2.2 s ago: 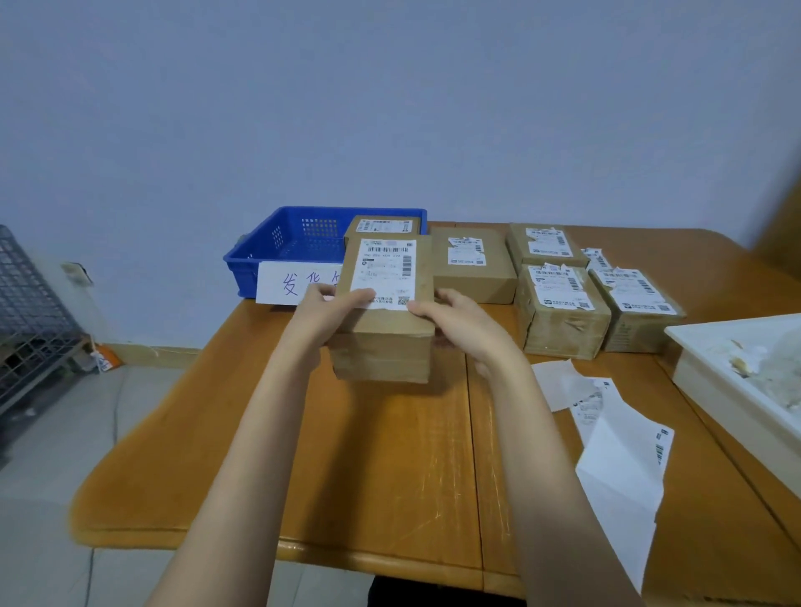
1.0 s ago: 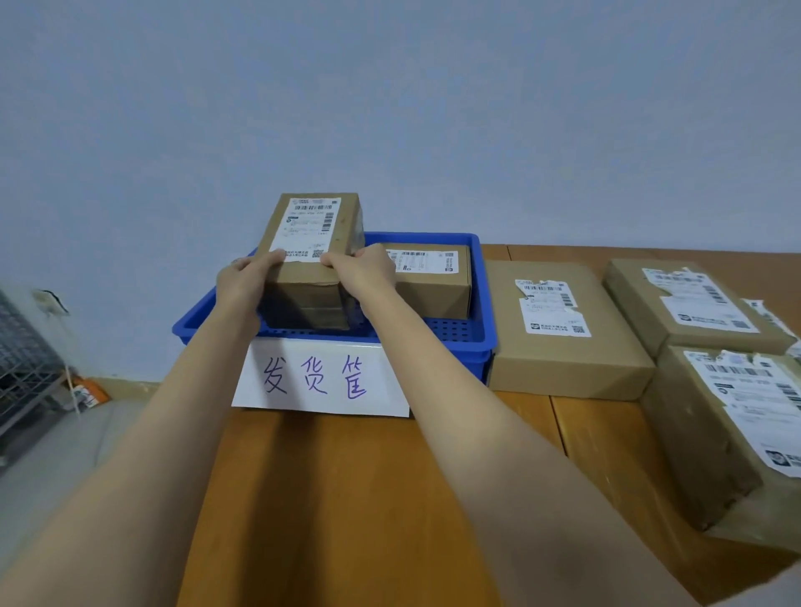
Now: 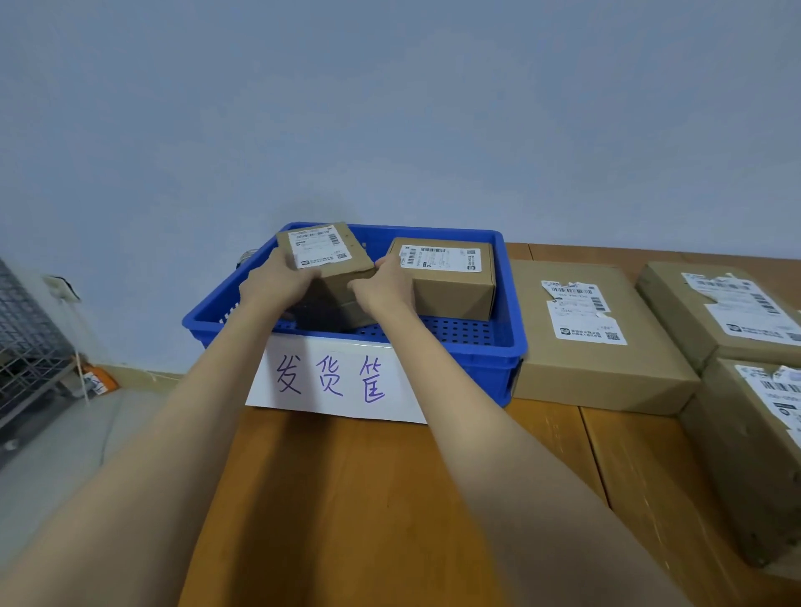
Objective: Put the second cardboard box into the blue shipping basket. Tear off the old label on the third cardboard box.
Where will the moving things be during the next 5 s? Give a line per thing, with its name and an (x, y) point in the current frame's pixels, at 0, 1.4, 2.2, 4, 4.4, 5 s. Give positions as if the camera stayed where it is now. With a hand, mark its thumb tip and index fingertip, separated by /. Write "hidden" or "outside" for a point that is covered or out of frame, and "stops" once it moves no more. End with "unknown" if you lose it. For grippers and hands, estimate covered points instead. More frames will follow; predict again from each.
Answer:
tall cardboard box: (324, 272) (300, 269) stops
small cardboard box: (441, 274) (444, 270) (401, 287) (388, 288) stops
wide flat cardboard box: (596, 332) (596, 332) (596, 332) hidden (600, 356) (611, 440)
torn white shipping label: (583, 313) (583, 313) (583, 313) (583, 313) (583, 313) (588, 402)
left hand: (315, 267)/(291, 251) (398, 273)/(399, 261) (379, 292)/(371, 300) unknown
right hand: (358, 286)/(373, 267) (431, 307)/(467, 271) (423, 285)/(441, 271) unknown

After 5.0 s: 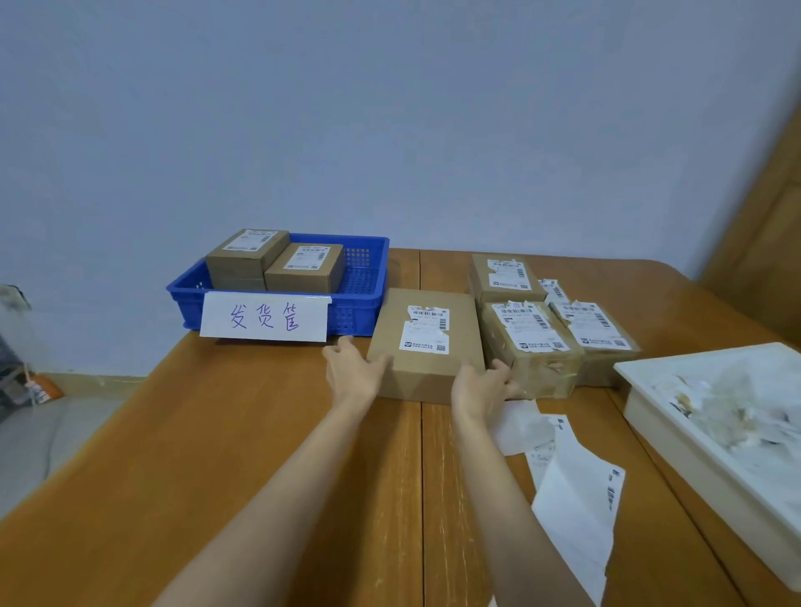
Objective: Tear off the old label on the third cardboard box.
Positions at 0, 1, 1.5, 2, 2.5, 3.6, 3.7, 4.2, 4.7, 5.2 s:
wide flat cardboard box: (425, 340) (398, 413) (393, 418) stops
torn white shipping label: (425, 330) (395, 392) (395, 401) (395, 409) stops
left hand: (389, 351)/(352, 335) (352, 411)/(329, 409) (349, 360)/(344, 343) (346, 367)/(346, 341) stops
right hand: (471, 367)/(494, 363) (444, 411)/(473, 429) (389, 364)/(380, 357) (375, 361)/(366, 364) (376, 361)/(369, 363) (384, 360)/(373, 360) (374, 363)/(370, 362) (370, 365)/(370, 365) (381, 362)/(374, 369) (388, 365)/(378, 367)

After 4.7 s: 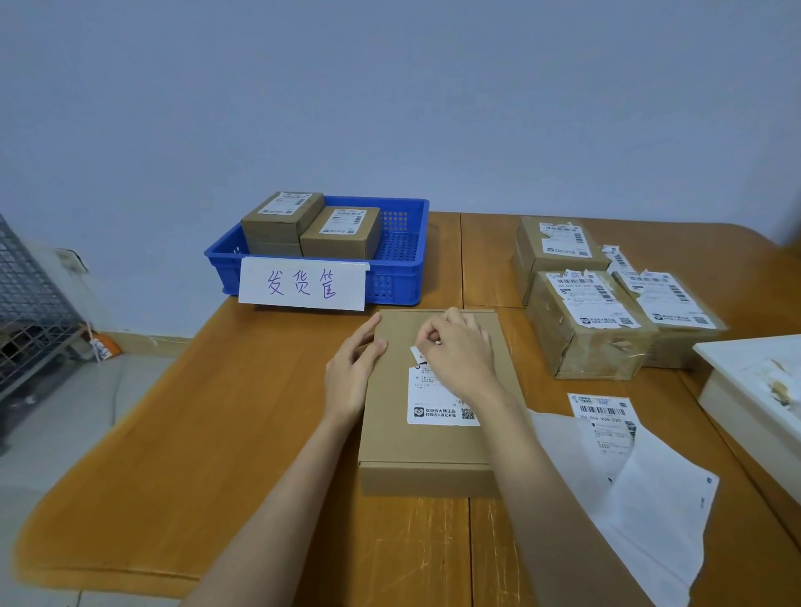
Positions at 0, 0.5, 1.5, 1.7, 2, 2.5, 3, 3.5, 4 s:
right hand: (424, 335)/(416, 343) (431, 339)/(420, 341) (431, 342)/(430, 337) (458, 341)/(450, 311) (456, 337)/(446, 337) (470, 341)/(461, 316) (467, 340)/(459, 343) (480, 342)/(471, 345) (452, 343)/(448, 334)

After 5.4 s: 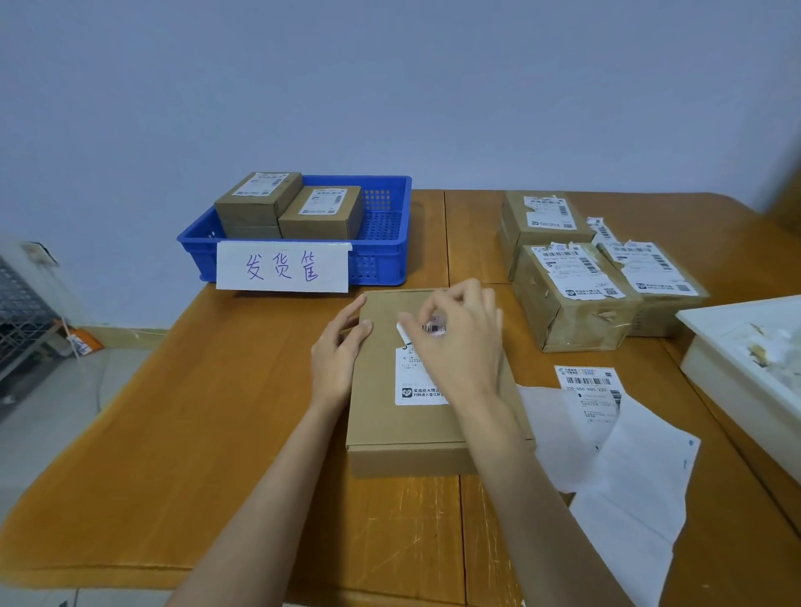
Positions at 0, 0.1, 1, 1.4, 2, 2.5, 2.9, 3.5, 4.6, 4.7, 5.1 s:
right hand: (400, 313)/(422, 321) (379, 328)/(413, 337) (420, 322)/(426, 345) (440, 298)/(441, 343) (448, 322)/(444, 322) (459, 331)/(468, 311) (435, 327)/(435, 335) (429, 322)/(430, 322) (398, 359)/(407, 360) (387, 390)/(399, 389) (396, 397)/(398, 395)

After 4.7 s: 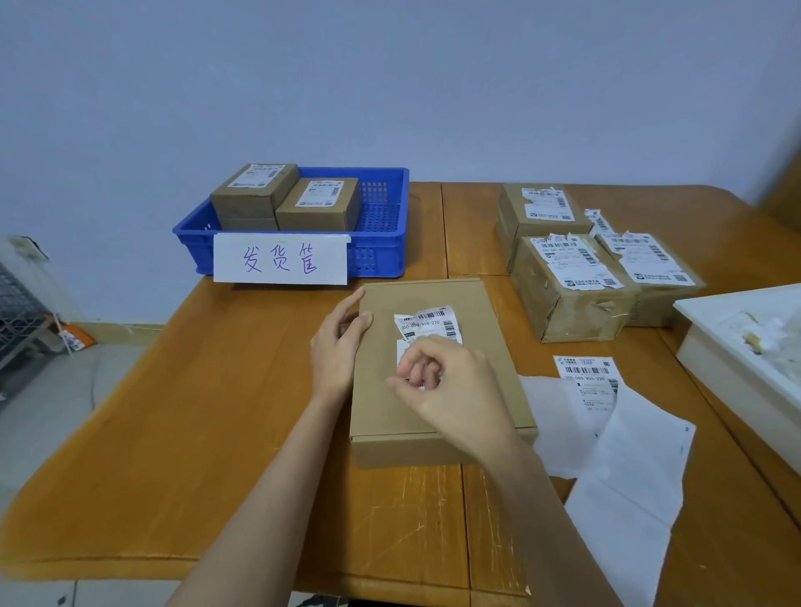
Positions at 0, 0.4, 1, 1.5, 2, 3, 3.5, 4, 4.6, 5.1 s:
left hand: (366, 315)/(366, 288) (366, 315)/(366, 289) (365, 313)/(359, 289) (370, 314)/(383, 333) (393, 321)/(376, 309) (380, 316)/(358, 309) (379, 316)/(361, 308) (389, 307)/(388, 317) (387, 320)/(392, 322) (387, 318)/(392, 320)
right hand: (390, 380)/(402, 378) (399, 387)/(401, 385) (406, 382)/(402, 384) (401, 376)/(405, 388) (407, 366)/(405, 375) (417, 363)/(416, 373) (412, 364)/(414, 368) (417, 360)/(419, 362) (419, 357)/(420, 362) (410, 353)/(417, 331)

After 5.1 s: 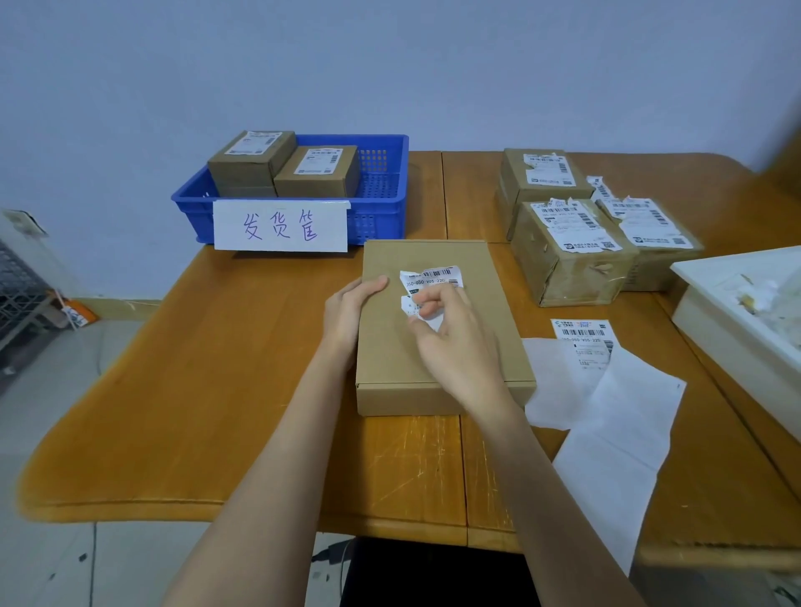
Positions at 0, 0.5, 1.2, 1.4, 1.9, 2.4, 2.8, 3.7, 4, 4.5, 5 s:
torn white shipping label: (429, 294) (428, 287) (432, 279) (434, 276) (434, 296) stops
right hand: (412, 314)/(418, 292) (414, 296)/(423, 312) (422, 289)/(427, 308) (419, 283)/(427, 310) (428, 317)/(433, 318) (429, 331)/(450, 330) (445, 326)/(444, 327) (464, 312)/(449, 316) (460, 333)/(456, 335) (473, 312)/(454, 323) (462, 313)/(472, 310)

